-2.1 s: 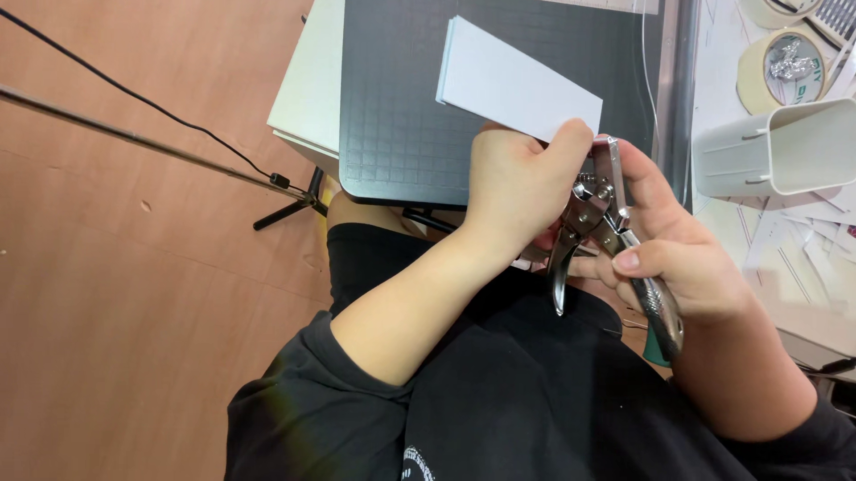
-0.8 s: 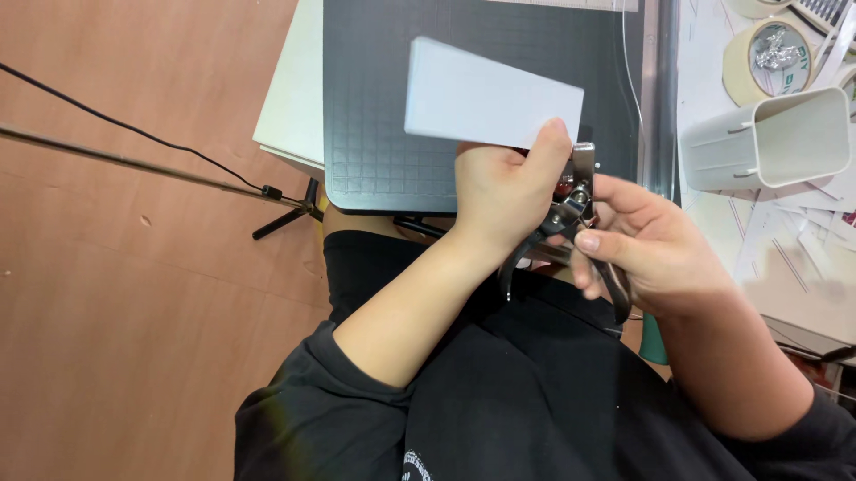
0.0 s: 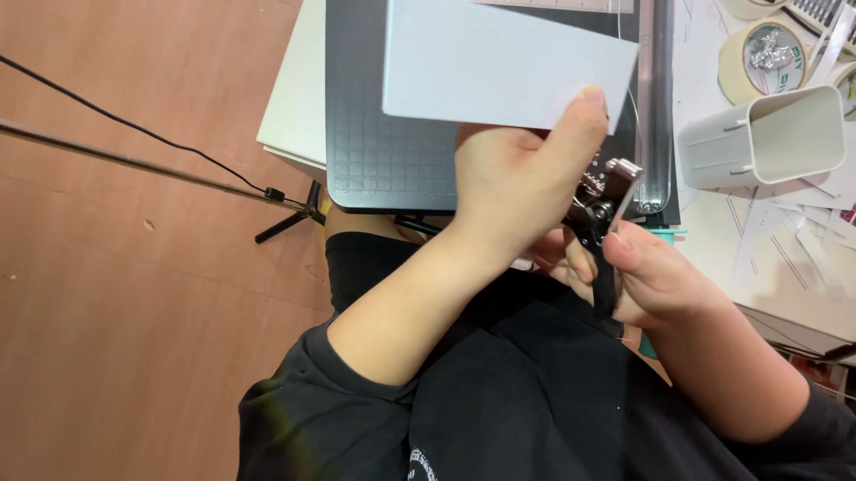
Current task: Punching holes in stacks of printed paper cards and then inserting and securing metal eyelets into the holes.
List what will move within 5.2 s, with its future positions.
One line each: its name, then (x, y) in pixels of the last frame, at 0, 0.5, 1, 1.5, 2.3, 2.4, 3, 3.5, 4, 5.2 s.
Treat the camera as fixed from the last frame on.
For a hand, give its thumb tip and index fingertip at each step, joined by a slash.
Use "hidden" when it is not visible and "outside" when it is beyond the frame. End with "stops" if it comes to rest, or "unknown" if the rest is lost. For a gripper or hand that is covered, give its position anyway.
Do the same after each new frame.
metal eyelet punch pliers: (598, 220) (607, 218) (609, 222) (596, 219) (598, 231) (597, 232) (596, 232) (608, 215) (598, 193) (571, 255)
blue Paw Patrol card stack: (506, 67) (537, 82) (533, 78) (530, 76) (563, 83) (565, 83) (555, 79) (581, 66) (560, 44) (504, 101)
left hand: (597, 100)/(579, 176) (604, 118)/(583, 189) (590, 127)/(573, 178) (574, 128)/(531, 177) (584, 139)/(559, 153) (583, 138)/(568, 146) (580, 125)/(559, 138) (643, 256)/(619, 185) (638, 222)/(600, 158) (538, 78)/(523, 3)
right hand: (613, 242)/(589, 281) (616, 219)/(596, 276) (636, 220)/(611, 292) (621, 257)/(611, 282) (672, 292)/(619, 289) (670, 291)/(617, 289) (661, 288)/(616, 285) (630, 296)/(586, 211) (635, 317)/(544, 257) (567, 352)/(529, 281)

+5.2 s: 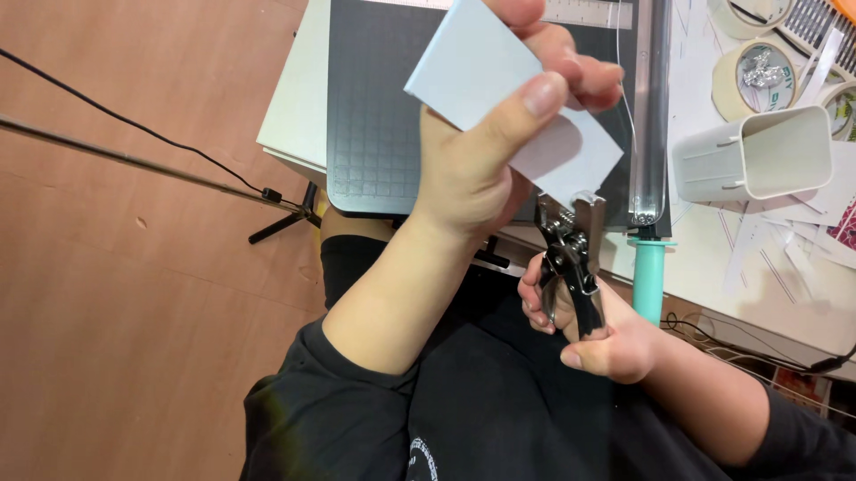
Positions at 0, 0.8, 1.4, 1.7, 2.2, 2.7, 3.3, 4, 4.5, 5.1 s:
metal eyelet punch pliers: (572, 261) (584, 239) (590, 260) (589, 256) (608, 263) (609, 268) (653, 263) (685, 261) (678, 313) outside
blue Paw Patrol card stack: (515, 107) (532, 84) (541, 125) (552, 107) (567, 84) (535, 80) (559, 193) (526, 202) (494, 85) (483, 92)
left hand: (550, 85)/(536, 13) (623, 324)/(588, 228) (602, 318)/(603, 261) (605, 313)/(594, 259) (573, 282)/(582, 121) (593, 204)/(611, 73) (609, 229)/(606, 109) (607, 236)/(591, 124) (585, 143)/(522, 75) (451, 95)/(522, 70)
right hand: (568, 357)/(530, 286) (551, 312)/(544, 224) (528, 330)/(528, 243) (539, 333)/(529, 252) (582, 366)/(548, 278) (629, 395)/(534, 295) (754, 372)/(558, 259) (805, 366)/(568, 284) (815, 369)/(575, 334) (771, 203)/outside

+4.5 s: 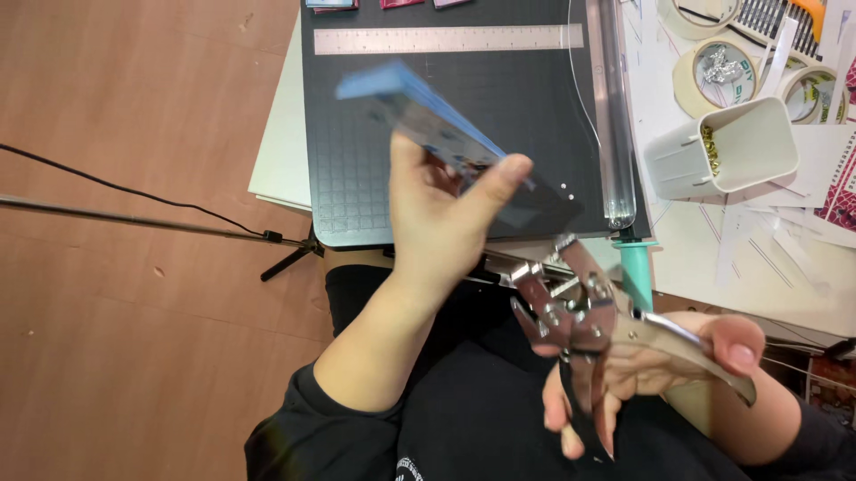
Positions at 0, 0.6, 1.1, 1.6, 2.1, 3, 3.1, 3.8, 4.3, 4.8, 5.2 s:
metal eyelet punch pliers: (584, 321) (806, 120) (770, 118) (769, 113) (774, 115) stops
blue Paw Patrol card stack: (435, 123) (432, 128) (460, 137) (468, 150) (452, 152) (503, 200) (501, 215) (514, 200) (530, 228) (534, 219) (533, 218)
left hand: (524, 165)/(461, 111) (402, 135)/(468, 102) (433, 140)/(492, 122) (474, 165)/(484, 125) (432, 159)/(464, 115) (370, 166)/(490, 140) (389, 171)/(504, 156) (504, 222)/(525, 184) (489, 235)/(555, 224) (504, 231)/(546, 201) (504, 239)/(545, 197)
right hand: (747, 358)/(542, 343) (734, 193)/(827, 108) (735, 155)/(809, 108) (737, 153)/(808, 100) (744, 149)/(810, 99) (533, 202)/(533, 158) (545, 192)/(534, 166) (525, 279)/(529, 236) (752, 180)/(758, 163) (617, 284)/(604, 264) (592, 300)/(595, 296)

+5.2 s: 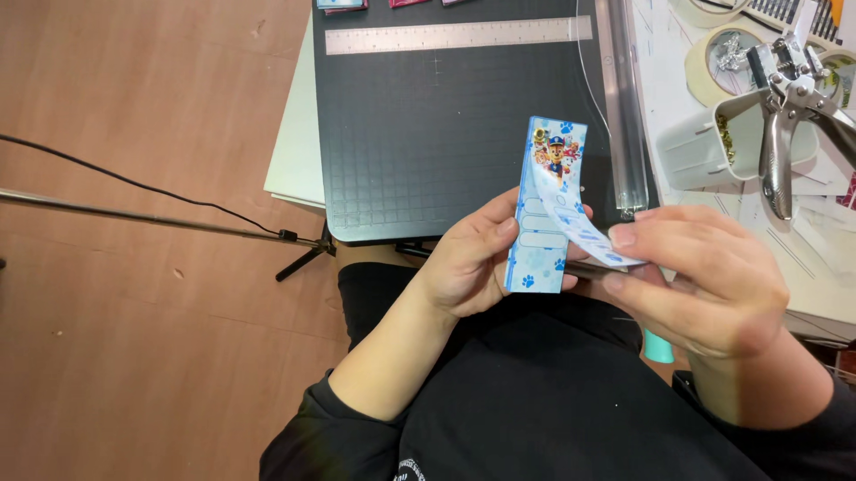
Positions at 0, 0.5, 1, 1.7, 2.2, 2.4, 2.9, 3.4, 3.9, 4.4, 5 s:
blue Paw Patrol card stack: (546, 206) (535, 198) (557, 228) (552, 169) (562, 152) (560, 155) (555, 156) (552, 159) (564, 158) (558, 164) (575, 148)
blue Paw Patrol card stack: (341, 4) (341, 4) (341, 4) (341, 4) outside outside outside (361, 17) (307, 38) (523, 123) (575, 121)
left hand: (517, 227)/(557, 187) (508, 221)/(541, 178) (527, 234)/(572, 202) (518, 179)/(531, 159) outside outside outside (366, 65)/(344, 49) (340, 88)/(290, 57) (511, 157)/(510, 139) (561, 180)/(537, 143)
right hand: (606, 284)/(609, 281) (593, 259)/(602, 241) (733, 196)/(732, 195) (561, 197)/(570, 156) (567, 172)/(572, 145) (564, 177)/(570, 146) (559, 177)/(564, 147) (558, 182)/(561, 150) (558, 178)/(568, 143) (554, 186)/(567, 152) (568, 170)/(579, 133)

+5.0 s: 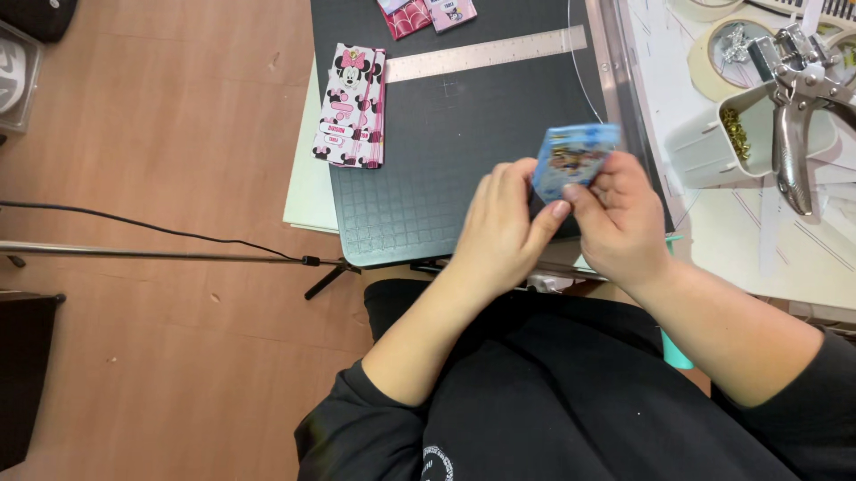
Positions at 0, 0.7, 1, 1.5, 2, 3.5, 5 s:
blue Paw Patrol card stack: (572, 166) (598, 148) (616, 142) (602, 160) (578, 178) (566, 146) (505, 195)
blue Paw Patrol card stack: (568, 142) (585, 136) (607, 129) (607, 148) (583, 171) (565, 140) (500, 196)
pink Minnie Mouse card stack: (350, 107) (330, 111) (330, 111) (558, 184) (564, 202) (578, 164) (530, 193)
left hand: (559, 200)/(534, 165) (349, 137)/(320, 114) (378, 153)/(341, 114) (574, 209)/(531, 156) (590, 240)/(541, 145) (587, 175)/(552, 150) (544, 174)/(512, 118)
right hand: (570, 186)/(576, 150) (576, 187)/(590, 152) (588, 178)/(600, 133) (583, 195)/(580, 161) (555, 234)/(569, 155) (569, 190)/(539, 162) (533, 266)/(537, 190)

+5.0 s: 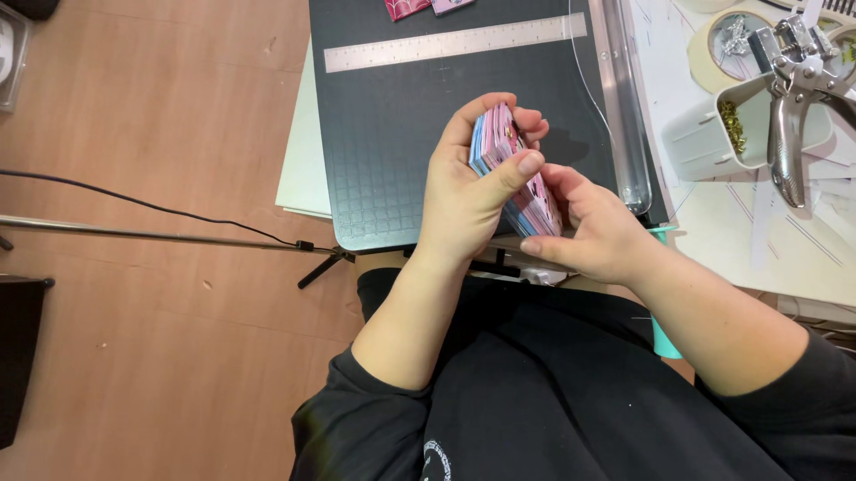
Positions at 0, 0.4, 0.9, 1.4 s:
left hand: (536, 155)/(506, 98) (524, 151)/(505, 100) (481, 137)/(513, 97) (467, 146)/(463, 129)
right hand: (524, 251)/(530, 176) (531, 256)/(522, 190) (541, 243)/(526, 223) (588, 227)/(575, 179)

